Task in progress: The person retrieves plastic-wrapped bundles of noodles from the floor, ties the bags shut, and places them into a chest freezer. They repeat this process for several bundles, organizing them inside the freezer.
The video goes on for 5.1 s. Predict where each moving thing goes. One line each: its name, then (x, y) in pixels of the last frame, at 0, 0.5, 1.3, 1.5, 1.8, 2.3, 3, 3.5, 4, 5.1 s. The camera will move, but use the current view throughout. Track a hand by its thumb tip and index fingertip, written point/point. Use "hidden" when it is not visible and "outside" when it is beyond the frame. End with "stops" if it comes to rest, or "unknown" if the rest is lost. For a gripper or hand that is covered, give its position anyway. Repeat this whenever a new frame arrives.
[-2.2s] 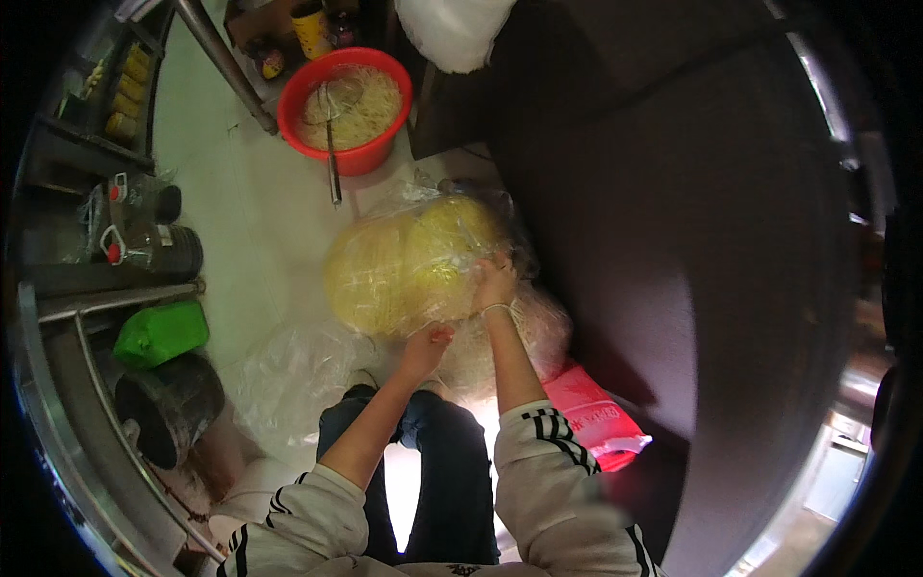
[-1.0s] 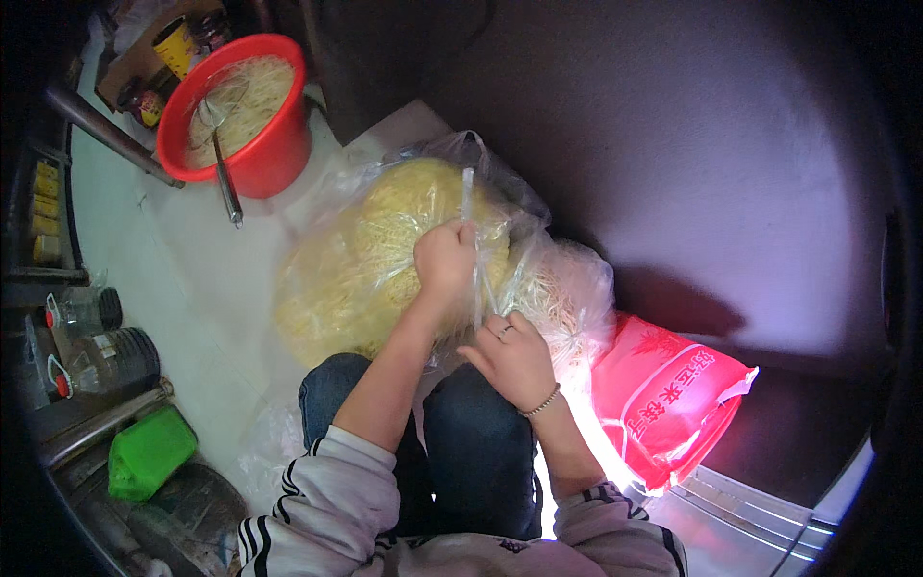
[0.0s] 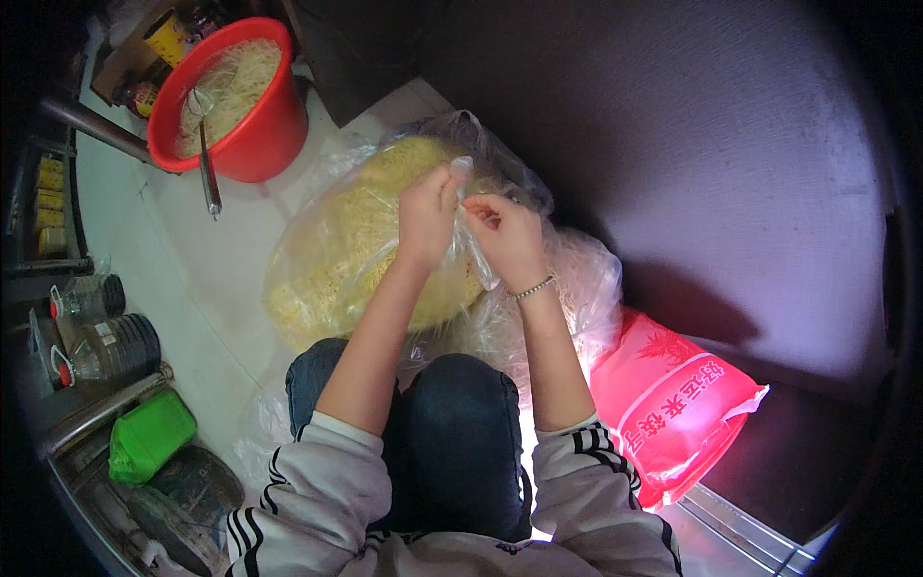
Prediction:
left hand: (459, 179)/(455, 186) (456, 174)/(450, 185) (461, 205)/(456, 189) (460, 205)/(453, 191) (466, 212)/(457, 199) (464, 212)/(468, 199) (447, 208)/(446, 200) stops
right hand: (469, 216)/(468, 203) (460, 212)/(460, 206) (482, 212)/(474, 206) (478, 215)/(471, 210) (479, 219)/(476, 216) (478, 215)/(477, 203) (461, 218)/(456, 202) (449, 220)/(449, 209) (452, 216)/(452, 199) (452, 221)/(452, 207)

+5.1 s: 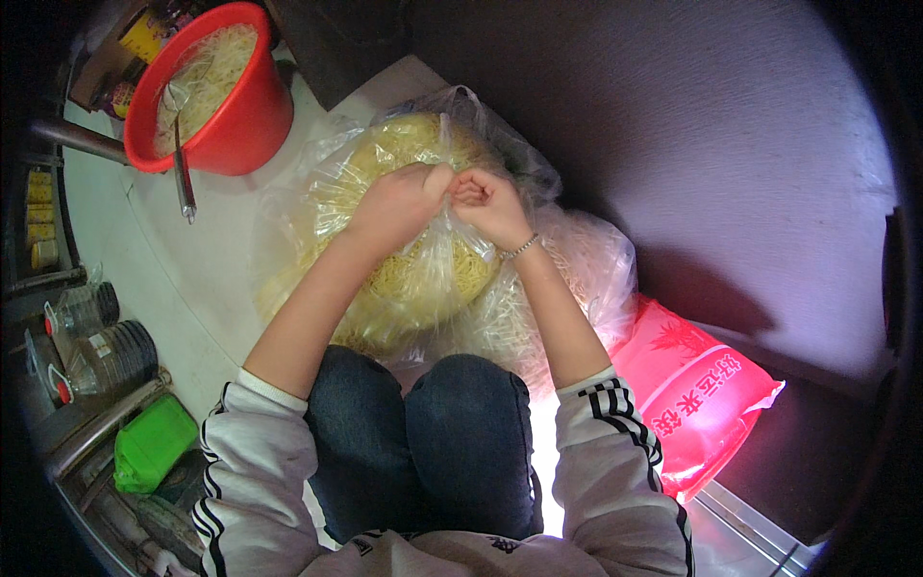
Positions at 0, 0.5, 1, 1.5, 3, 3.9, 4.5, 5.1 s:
left hand: (440, 196)/(436, 185) (434, 200)/(430, 184) (439, 207)/(431, 187) (434, 194)/(419, 184) (401, 215)/(401, 196) (384, 170)/(393, 168) (399, 164)/(412, 153) (373, 81)/(395, 101)
right hand: (450, 207)/(450, 191) (454, 215)/(448, 197) (455, 205)/(450, 201) (446, 190)/(444, 198) (461, 180)/(457, 191) (404, 199)/(417, 196) (462, 222)/(468, 211) (450, 268)/(464, 223)

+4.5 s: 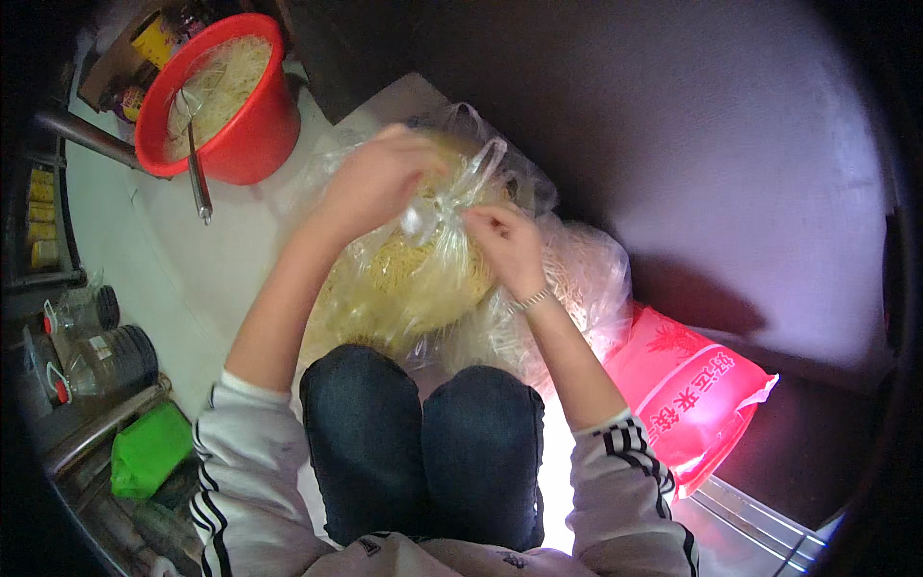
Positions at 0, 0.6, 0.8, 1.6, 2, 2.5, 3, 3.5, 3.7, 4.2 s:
large clear plastic bag: (395, 252) (399, 248) (393, 255) (387, 257) (376, 259) stops
left hand: (409, 175)/(422, 165) (385, 97)/(405, 116) (338, 98)/(347, 107) (369, 211)/(386, 186) (373, 200)/(381, 183) (402, 216)/(400, 204) (401, 209)/(397, 199) (406, 207)/(397, 200) (410, 214)/(403, 211) (403, 245)/(396, 236)
right hand: (467, 231)/(472, 221) (456, 274)/(469, 231) (488, 286)/(522, 223) (587, 258)/(592, 239) (379, 253)/(383, 232) (441, 217)/(434, 219) (413, 214)/(418, 200) (436, 215)/(431, 209) (459, 226)/(456, 214) (466, 227)/(461, 254)

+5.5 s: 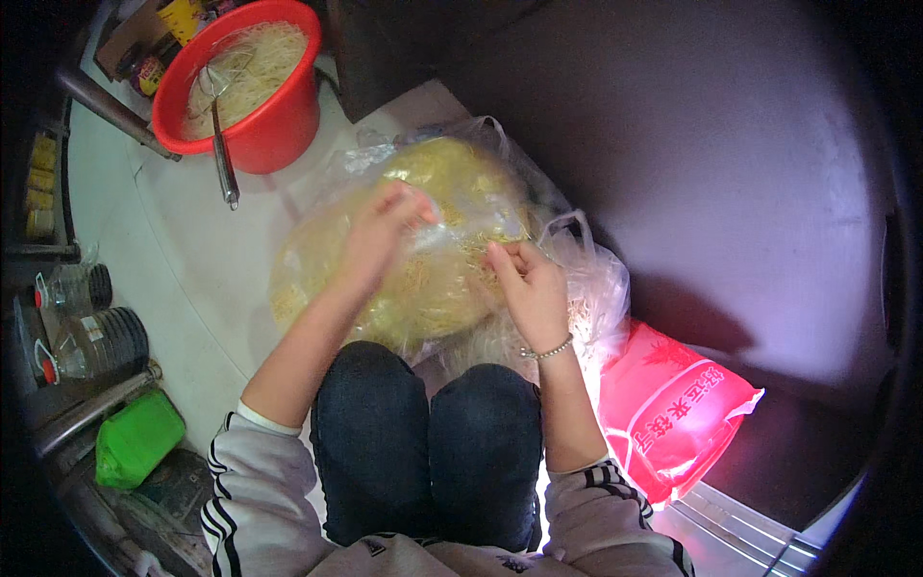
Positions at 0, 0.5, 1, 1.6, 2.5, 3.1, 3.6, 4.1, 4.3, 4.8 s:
bagged bundle of yellow noodles: (451, 234) (451, 235) (453, 235) (456, 234) (464, 253) (470, 248) (457, 253) (463, 243) (460, 249) (455, 234)
left hand: (424, 210)/(427, 207) (406, 249)/(420, 202) (393, 214)/(404, 182) (450, 305)/(473, 273) (468, 134)/(481, 92) (513, 226)/(513, 230) (517, 183)/(527, 179) (425, 183)/(441, 196) (524, 177)/(543, 177) (442, 199)/(449, 191)
right hand: (497, 252)/(500, 256) (456, 258)/(462, 247) (521, 230)/(539, 242) (538, 186)/(535, 178) (632, 262)/(666, 264) (562, 268)/(574, 253) (530, 218)/(536, 212) (564, 242)/(558, 243) (577, 228)/(571, 208) (565, 205)/(569, 211)

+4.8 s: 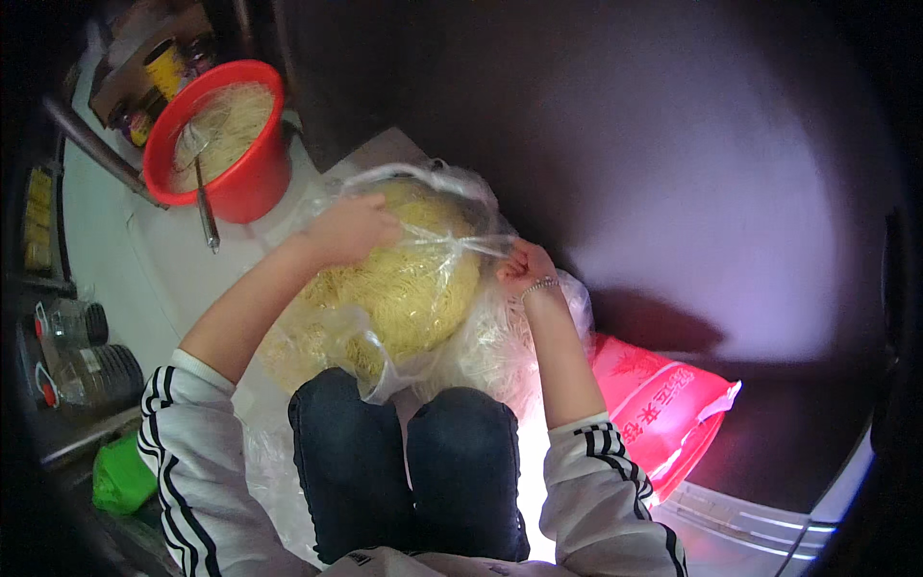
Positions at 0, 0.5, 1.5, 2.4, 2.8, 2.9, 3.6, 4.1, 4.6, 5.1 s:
bagged bundle of yellow noodles: (408, 268) (394, 266) outside outside (760, 518) (773, 491) (789, 437) (751, 467) (777, 466) (786, 469)
left hand: (390, 237)/(396, 230) (482, 270)/(482, 257) outside outside/(654, 574) (736, 552)/(734, 507) (751, 528)/(747, 487) (789, 446)/(786, 424) (784, 448)/(778, 439) (790, 456)/(796, 430) (790, 444)/(795, 418)
right hand: (512, 232)/(515, 237) (480, 272)/(485, 264) unknown

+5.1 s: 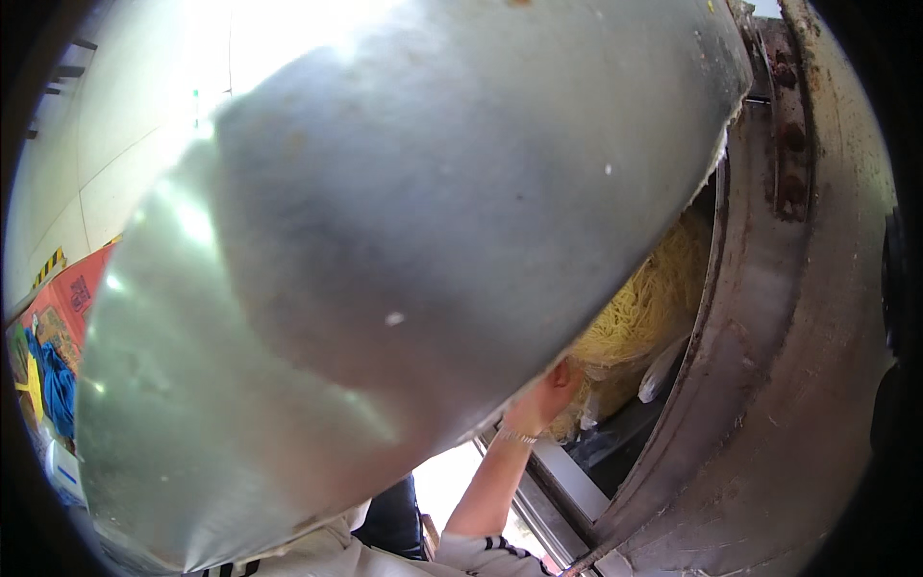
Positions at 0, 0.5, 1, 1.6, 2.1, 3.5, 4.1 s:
bagged bundle of yellow noodles: (646, 300) (680, 229) (668, 180) (646, 183) (641, 191) (641, 191) hidden
left hand: (550, 322)/(550, 233) (671, 234)/(678, 166) (573, 260)/(586, 208) (345, 355)/(344, 330) (479, 275)/(471, 216) (364, 533)/(358, 524) (375, 574)/(380, 574)
right hand: (549, 359)/(565, 354) (658, 227)/(681, 224) (665, 209)/(685, 209) (690, 204)/(703, 199) (475, 402)/(530, 412) (473, 384)/(473, 379) (320, 515)/(320, 510)

